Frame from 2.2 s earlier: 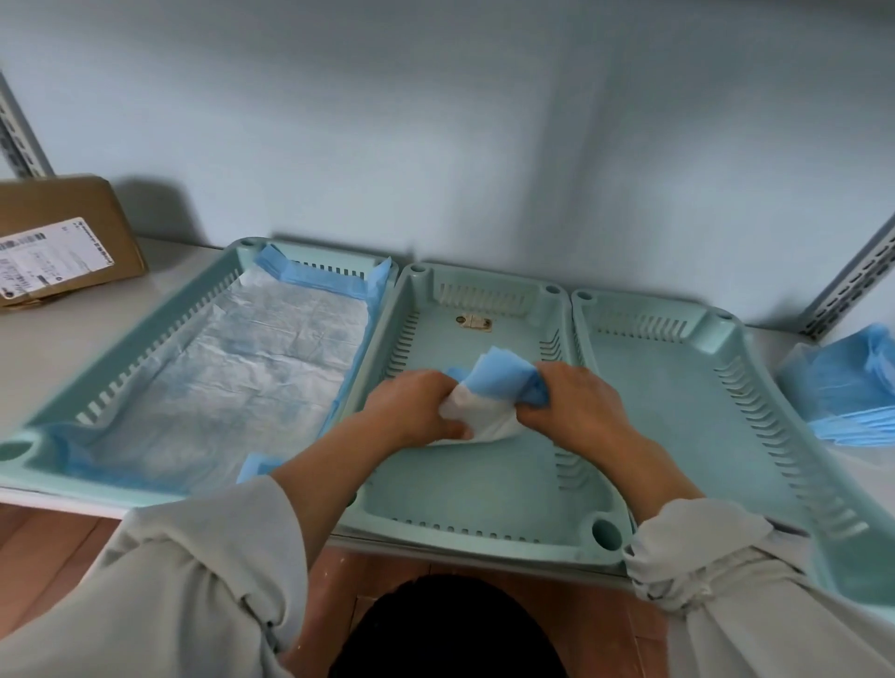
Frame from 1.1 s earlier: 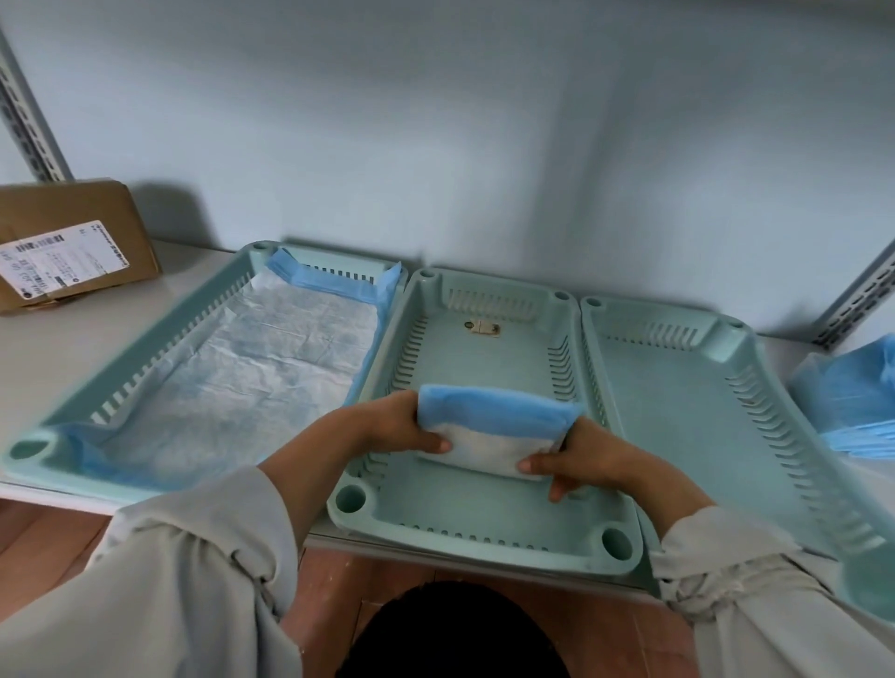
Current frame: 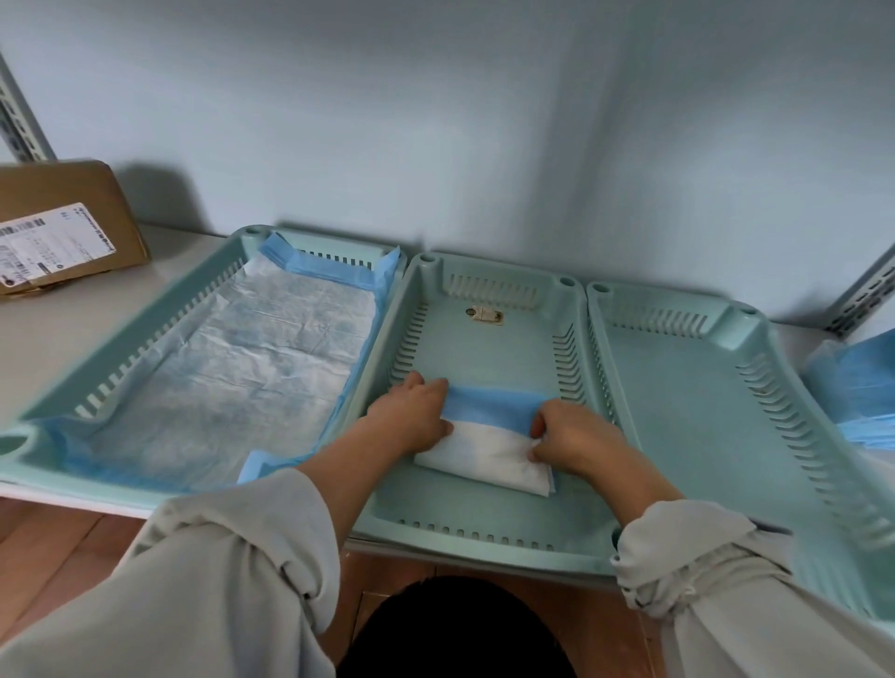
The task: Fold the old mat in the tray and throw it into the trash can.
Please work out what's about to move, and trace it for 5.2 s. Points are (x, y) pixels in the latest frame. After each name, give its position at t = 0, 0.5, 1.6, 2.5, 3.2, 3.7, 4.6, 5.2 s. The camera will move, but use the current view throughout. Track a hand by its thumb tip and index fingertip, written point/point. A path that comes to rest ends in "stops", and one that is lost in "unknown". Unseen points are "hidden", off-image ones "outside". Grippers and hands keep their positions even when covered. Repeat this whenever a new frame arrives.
white and blue mat: (489, 438) (490, 426) (489, 452) (541, 535) outside outside outside outside
left hand: (450, 420)/(444, 377) (480, 402)/(460, 386) (470, 457)/(467, 449) (499, 471)/(492, 441) (452, 654)/(447, 625) (435, 653)/(431, 624) (427, 661)/(423, 649) (422, 603)/(438, 584)
right hand: (529, 448)/(537, 426) (509, 434)/(535, 408) (493, 460)/(494, 443) (523, 484)/(531, 461) (493, 675)/(492, 673) outside/(484, 668) outside (473, 637)/(479, 638)

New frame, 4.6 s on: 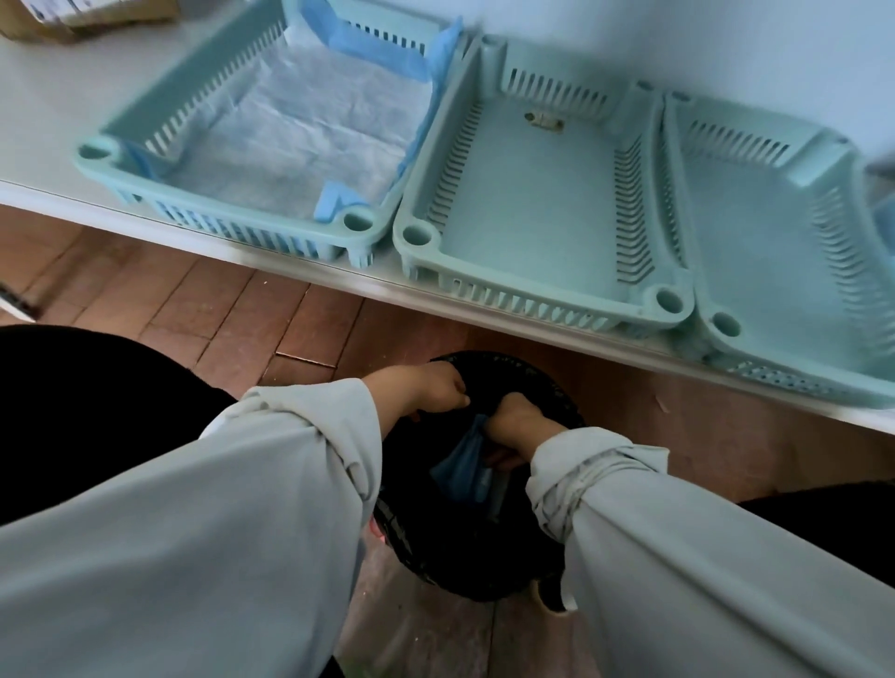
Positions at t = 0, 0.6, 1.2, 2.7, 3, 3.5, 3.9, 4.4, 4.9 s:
white and blue mat: (310, 119) (310, 119) (310, 119) (316, 124) (315, 119) (322, 120) (316, 108) (302, 116) (284, 119)
left hand: (469, 397)/(463, 396) (485, 320)/(495, 318) (477, 185)/(492, 193) (288, 142)/(293, 128) (287, 141)/(293, 129) (276, 131)/(291, 126) (247, 122)/(232, 108) (213, 56)/(228, 80) (229, 40)/(237, 68)
right hand: (479, 426)/(486, 430) (520, 363)/(522, 370) (520, 227)/(523, 233) (383, 129)/(382, 122) (378, 131)/(382, 125) (379, 141)/(381, 125) (391, 76)/(387, 90) (351, 134)/(346, 131) (290, 124)/(282, 105)

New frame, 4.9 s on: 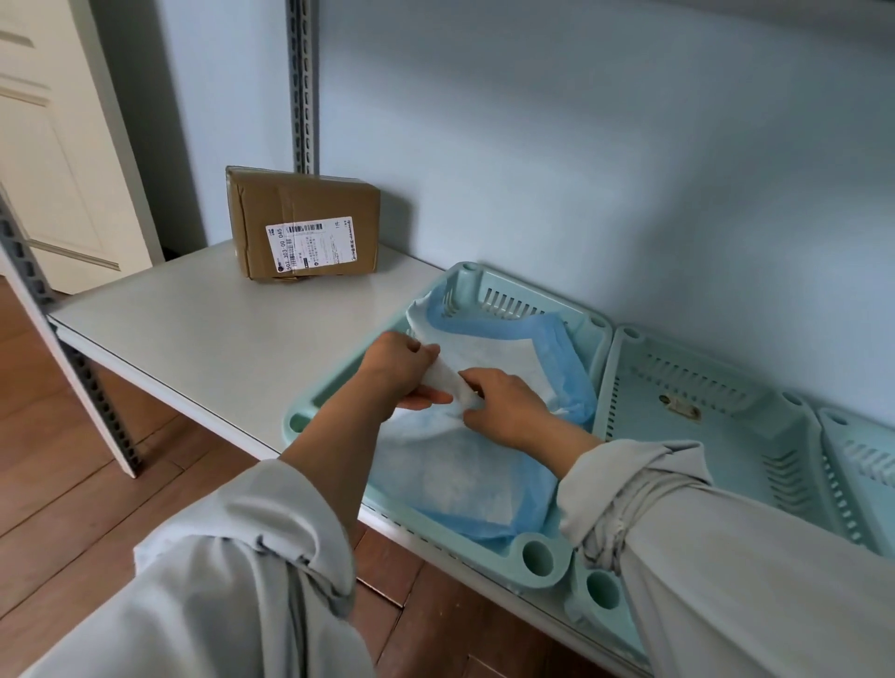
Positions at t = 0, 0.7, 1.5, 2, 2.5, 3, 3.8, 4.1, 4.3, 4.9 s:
white and blue mat: (468, 419) (478, 430) (606, 424) (601, 427) (651, 415) (601, 455) (615, 429) (593, 402) (618, 427) (614, 446)
left hand: (437, 345)/(433, 362) (442, 302)/(443, 314) (517, 447)/(506, 453) (534, 446)/(523, 445) (570, 469)/(597, 448) (523, 457)/(504, 462) (521, 347)/(529, 401) (508, 394)/(512, 389) (517, 408)/(527, 397) (532, 467)/(542, 450)
right hand: (461, 407)/(454, 383) (517, 419)/(532, 410) (692, 479)/(680, 475) (619, 471)/(608, 435) (552, 400)/(550, 439) (592, 453)/(577, 449) (530, 451)/(520, 412) (586, 463)/(589, 425) (551, 501)/(554, 463) (571, 462)/(545, 453)

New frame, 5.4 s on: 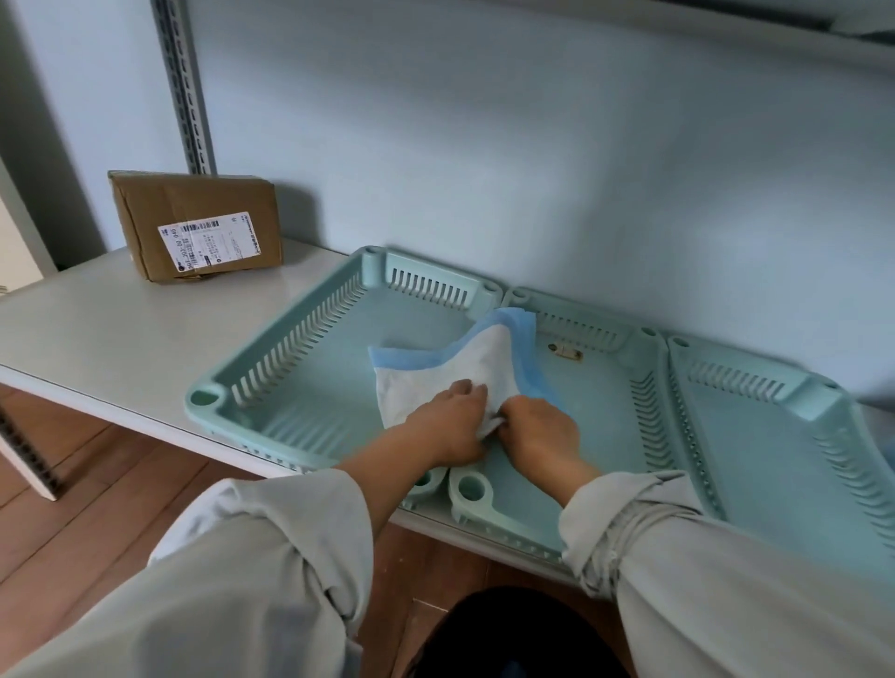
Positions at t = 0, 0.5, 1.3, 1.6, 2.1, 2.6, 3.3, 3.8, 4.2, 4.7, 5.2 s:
white and blue mat: (459, 375) (476, 370) (478, 381) (458, 364) (439, 354) (416, 362) (381, 256) (365, 393) (357, 378) (368, 387) (378, 386)
left hand: (490, 443)/(484, 382) (439, 423)/(451, 400) (408, 367)/(417, 378) (415, 342)/(418, 315) (424, 307)/(436, 289) (425, 305)/(415, 293) (347, 258)/(336, 254) (332, 434)/(335, 417) (314, 373)/(310, 371) (349, 393)/(370, 366) (350, 392)/(320, 376)
right hand: (500, 414)/(502, 415) (552, 397)/(545, 400) (527, 406)/(536, 400) (481, 358)/(471, 364) (425, 350)/(426, 354) (439, 333)/(449, 290) (408, 251)/(432, 248) (418, 434)/(399, 425) (389, 354)/(390, 357) (389, 371)/(416, 362) (389, 386)/(406, 375)

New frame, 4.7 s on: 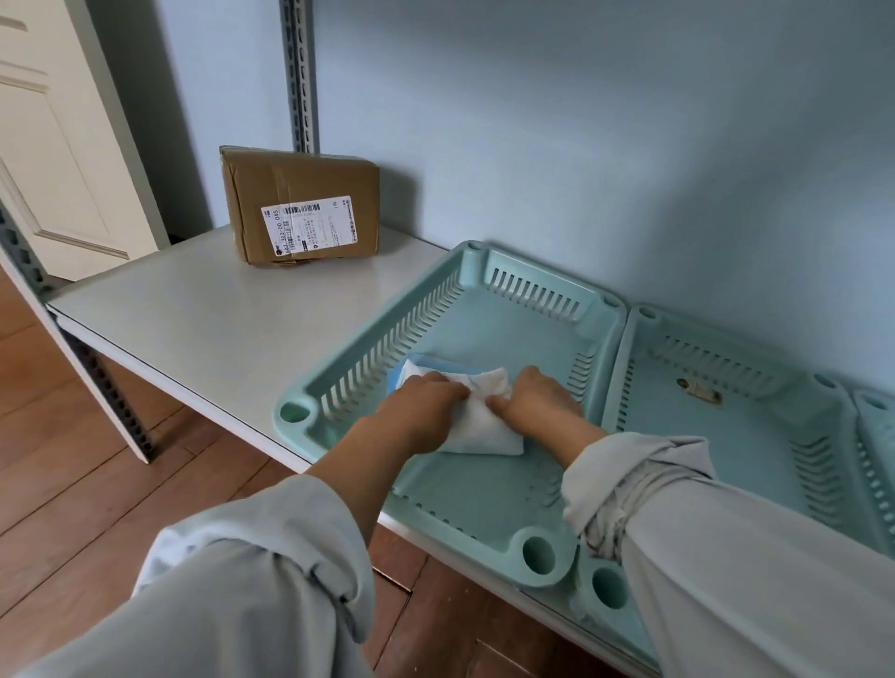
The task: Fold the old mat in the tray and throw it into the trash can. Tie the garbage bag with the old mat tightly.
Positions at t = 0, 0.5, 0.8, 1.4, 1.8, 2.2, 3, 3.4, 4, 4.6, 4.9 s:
white and blue mat: (464, 410) (481, 419) (484, 409) (640, 498) outside outside outside outside outside outside outside
left hand: (445, 416)/(469, 386) (449, 419)/(414, 392) (485, 400)/(447, 398) (585, 432)/(612, 434) (684, 546)/(736, 538) outside/(674, 606) outside outside outside outside outside
right hand: (491, 395)/(520, 386) (494, 418)/(512, 403) (491, 409)/(535, 392) (617, 381)/(602, 410) (700, 590)/(699, 535) outside/(766, 663) outside outside outside outside outside

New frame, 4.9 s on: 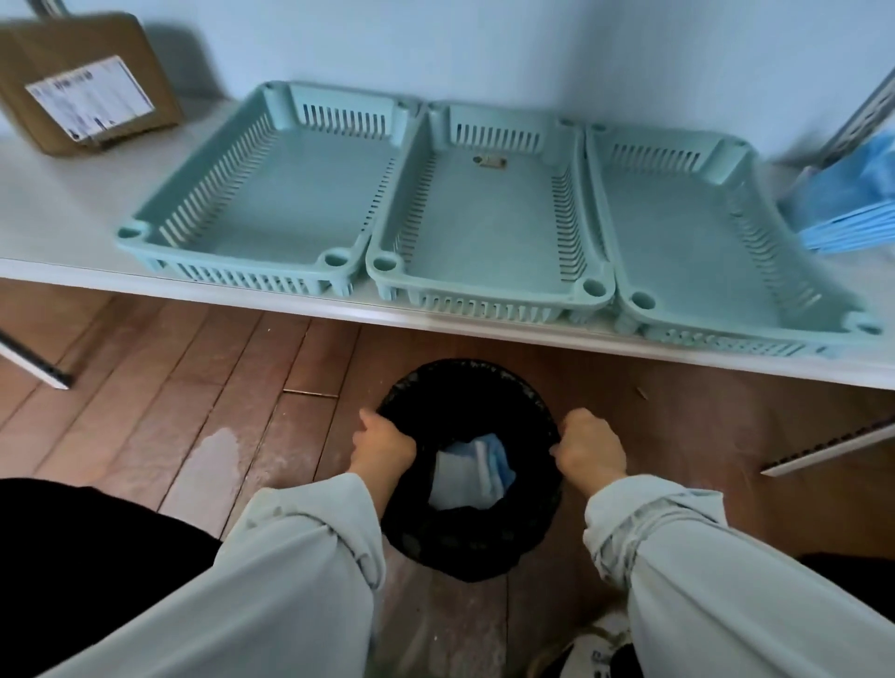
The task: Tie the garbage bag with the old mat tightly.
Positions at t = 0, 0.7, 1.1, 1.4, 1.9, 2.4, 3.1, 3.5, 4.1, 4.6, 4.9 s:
black garbage bag: (468, 470) (471, 500) (471, 493) (478, 492) (477, 488) (475, 485) (472, 496) (477, 496) (478, 530) (479, 541) (471, 557)
light green trash can: (468, 470) (473, 497) (471, 485) (472, 463) stops
left hand: (398, 442)/(363, 413) (389, 429)/(385, 419) (395, 413)/(405, 393) (411, 392)/(422, 380) (436, 395)/(443, 373) (441, 384)/(423, 358) (450, 403)/(440, 367) (462, 415)/(469, 394) (415, 484)/(399, 453) (407, 508)/(360, 434) (426, 534)/(392, 515)
right hand: (564, 445)/(571, 432) (556, 457)/(574, 445) (515, 406)/(524, 405) (514, 384)/(519, 396) (516, 388)/(513, 389) (493, 386)/(492, 381) (492, 396)/(493, 383) (487, 400)/(483, 390) (539, 486)/(559, 470) (525, 524)/(537, 495) (499, 591)/(502, 519)

